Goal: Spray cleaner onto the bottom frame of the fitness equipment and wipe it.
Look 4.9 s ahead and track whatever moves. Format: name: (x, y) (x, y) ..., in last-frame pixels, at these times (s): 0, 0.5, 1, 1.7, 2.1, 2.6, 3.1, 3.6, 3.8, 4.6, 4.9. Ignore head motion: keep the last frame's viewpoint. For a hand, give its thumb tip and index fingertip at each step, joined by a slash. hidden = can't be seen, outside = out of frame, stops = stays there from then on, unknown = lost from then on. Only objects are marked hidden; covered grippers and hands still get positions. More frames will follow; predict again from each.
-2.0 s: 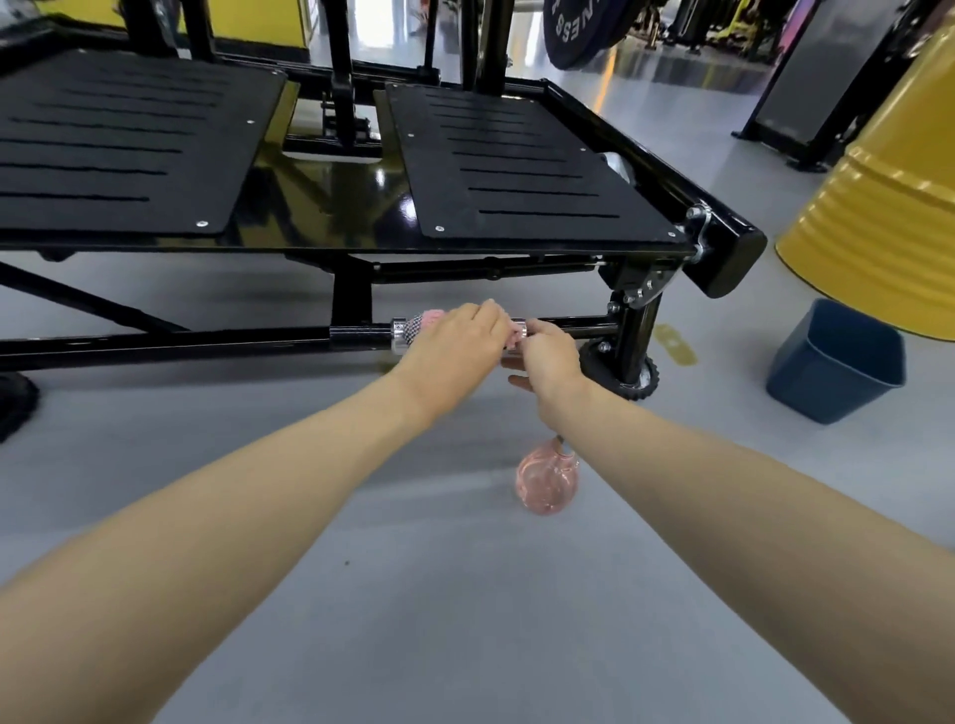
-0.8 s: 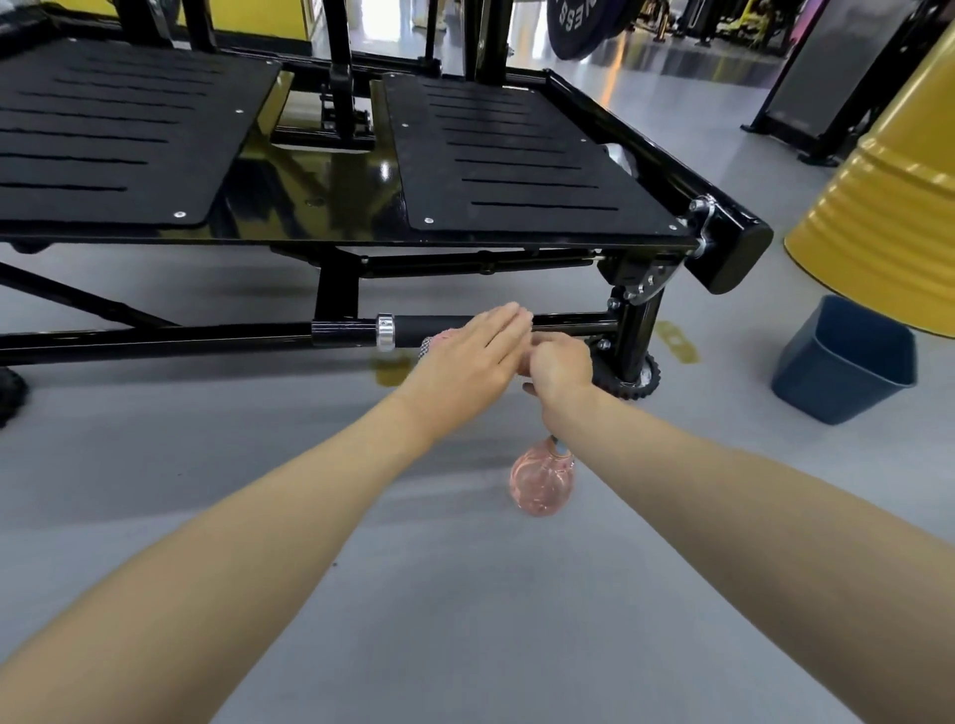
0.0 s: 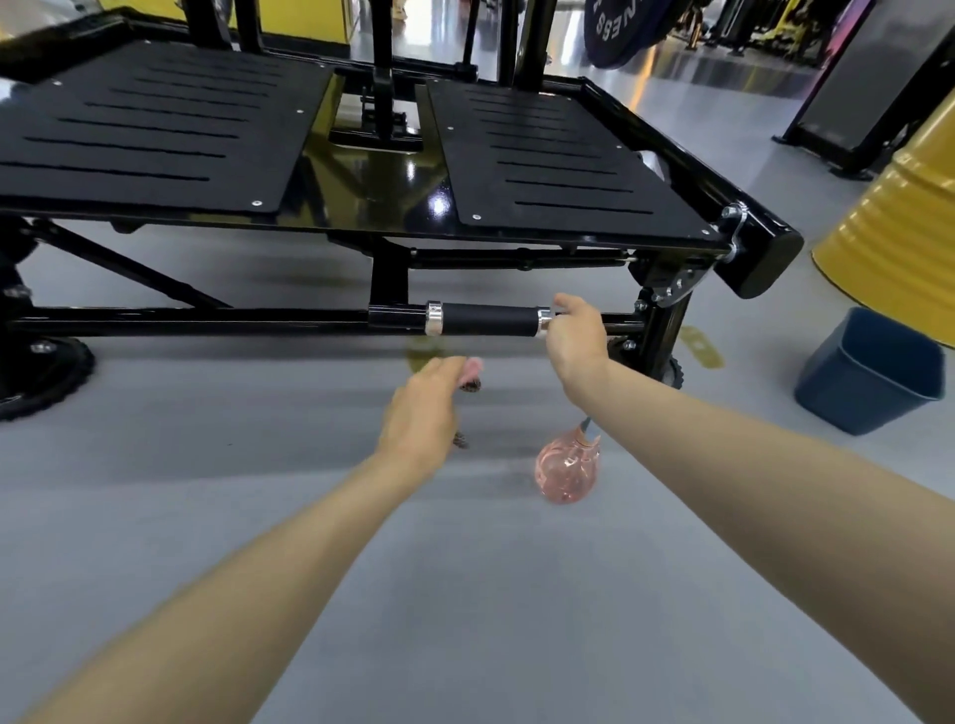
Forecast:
pink cleaning cloth with checkered trim: (469, 379) (479, 351) (536, 372) (461, 353) (501, 353) (526, 371) (423, 364) (375, 273) (396, 314) (414, 324) (312, 389)
left hand: (438, 389)/(470, 369) (439, 340)/(451, 334) (507, 351)/(533, 346) (447, 346)/(432, 307) (496, 339)/(496, 304) (524, 351)/(522, 325) (409, 350)/(412, 315) (357, 293)/(377, 296) (409, 312)/(437, 311) (424, 325)/(436, 311) (367, 403)/(371, 403)
right hand: (556, 331)/(552, 297) (563, 341)/(539, 296) (583, 339)/(533, 300) (564, 326)/(535, 300) (577, 338)/(540, 303) (568, 338)/(534, 296) (478, 343)/(469, 263) (471, 326)/(459, 307) (472, 322)/(463, 307) (470, 323)/(460, 307) (471, 322)/(453, 308)

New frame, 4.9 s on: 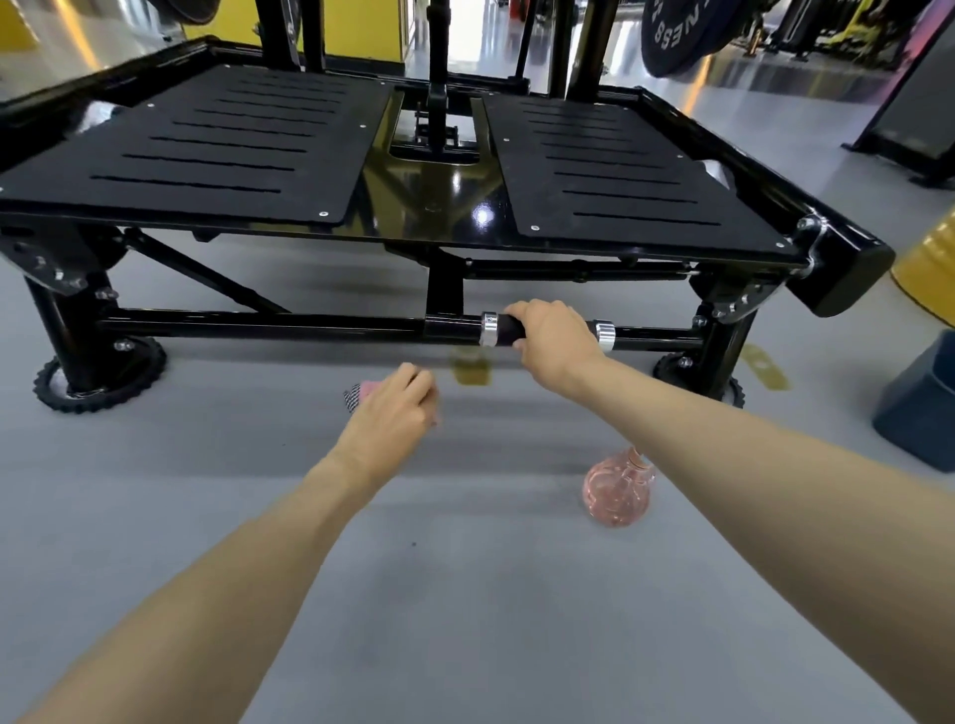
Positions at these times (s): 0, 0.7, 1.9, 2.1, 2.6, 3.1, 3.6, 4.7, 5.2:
pink cleaning cloth with checkered trim: (366, 396) (466, 319) (445, 275) (446, 275) (428, 318) (418, 320) (437, 345) (427, 368) (448, 302)
left hand: (418, 412)/(422, 412) (483, 300)/(490, 312) (396, 283)/(465, 266) (408, 278)/(462, 266) (412, 318)/(471, 307) (422, 292)/(428, 286) (430, 290)/(455, 297) (400, 345)/(410, 343) (423, 271)/(430, 288)
right hand: (526, 334)/(507, 319) (518, 344)/(513, 327) (437, 344)/(493, 328) (440, 345)/(496, 332) (465, 358)/(513, 330) (496, 340)/(509, 323) (502, 342)/(516, 326) (527, 354)/(518, 328) (528, 354)/(504, 316)

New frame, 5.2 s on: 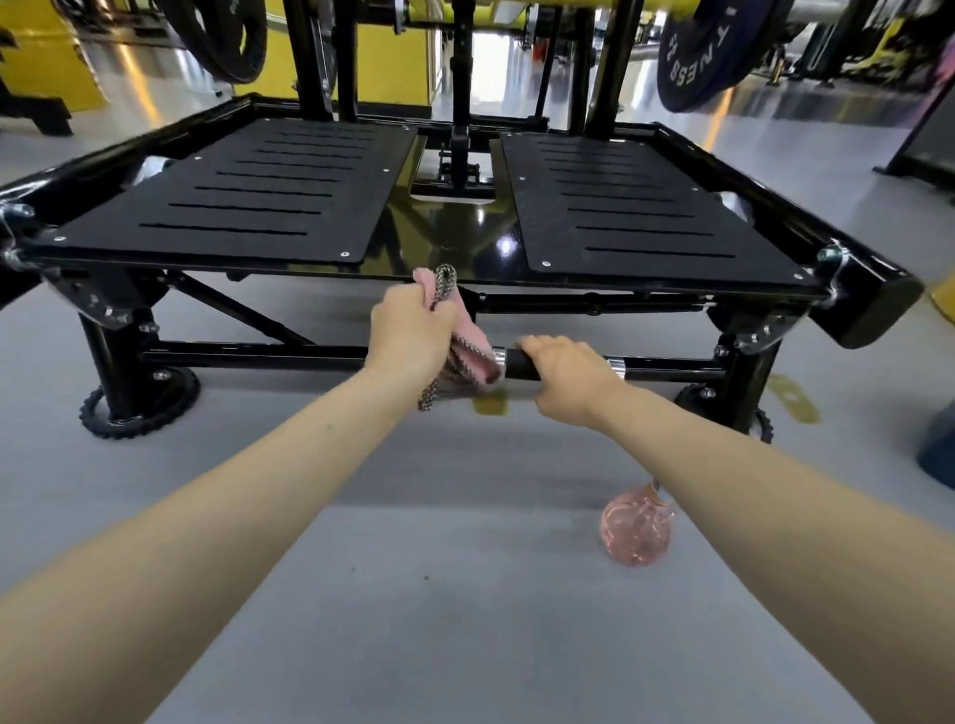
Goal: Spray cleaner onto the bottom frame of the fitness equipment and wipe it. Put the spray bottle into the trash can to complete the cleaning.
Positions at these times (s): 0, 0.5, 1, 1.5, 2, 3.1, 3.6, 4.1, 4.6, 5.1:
pink cleaning cloth with checkered trim: (460, 337) (486, 439) (539, 410) (536, 362) (598, 351) (452, 486) (652, 202) hidden hidden outside
pink spray bottle with gray nozzle: (636, 525) (636, 525) (636, 525) (636, 525) (636, 525) (583, 578) (899, 450) hidden hidden outside
left hand: (436, 308)/(443, 323) (478, 428)/(486, 434) (510, 393)/(527, 386) (574, 339)/(581, 346) (636, 413)/(625, 408) (475, 472)/(475, 457) (662, 189)/(661, 181) unknown
right hand: (541, 387)/(518, 349) (573, 375)/(544, 345) (591, 386)/(568, 326) (655, 390)/(621, 371) (711, 509)/(696, 479) (583, 533)/(588, 526) (944, 270)/outside unknown

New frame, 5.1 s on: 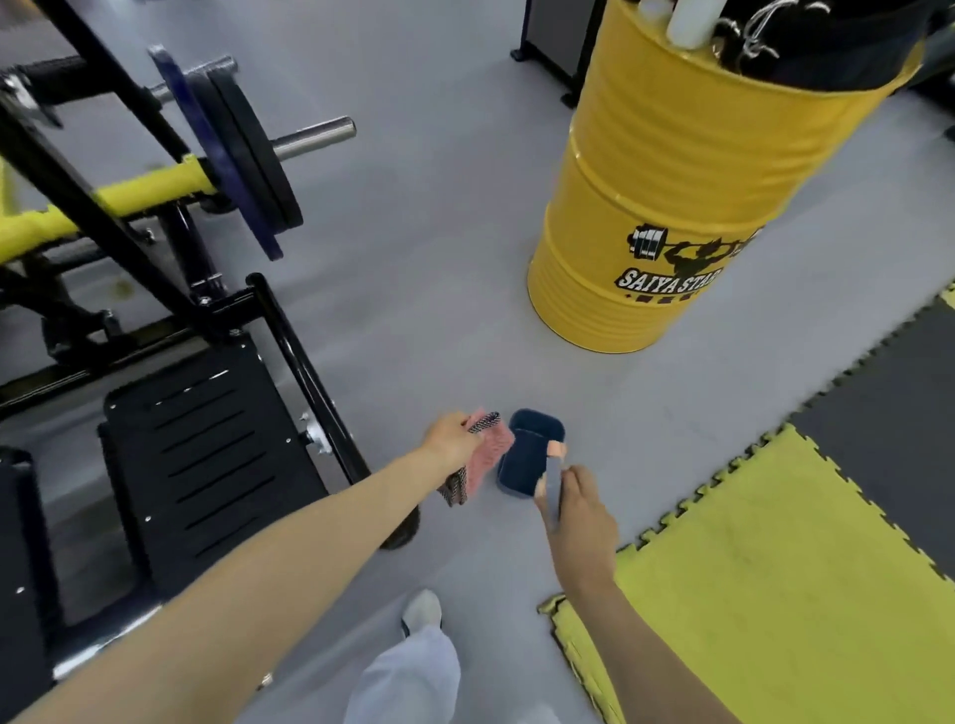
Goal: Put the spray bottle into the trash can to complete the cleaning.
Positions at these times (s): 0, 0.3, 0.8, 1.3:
pink cleaning cloth with checkered trim: (480, 452) (520, 402) (517, 419) (507, 453)
pink spray bottle with gray nozzle: (549, 488) (574, 395) (543, 403) (530, 424)
left hand: (478, 436)/(477, 435) (522, 384)/(521, 386) (516, 410)/(515, 414) (507, 452)/(507, 448)
right hand: (534, 507)/(554, 495) (568, 397)/(572, 392) (552, 402)/(556, 408) (535, 425)/(535, 428)

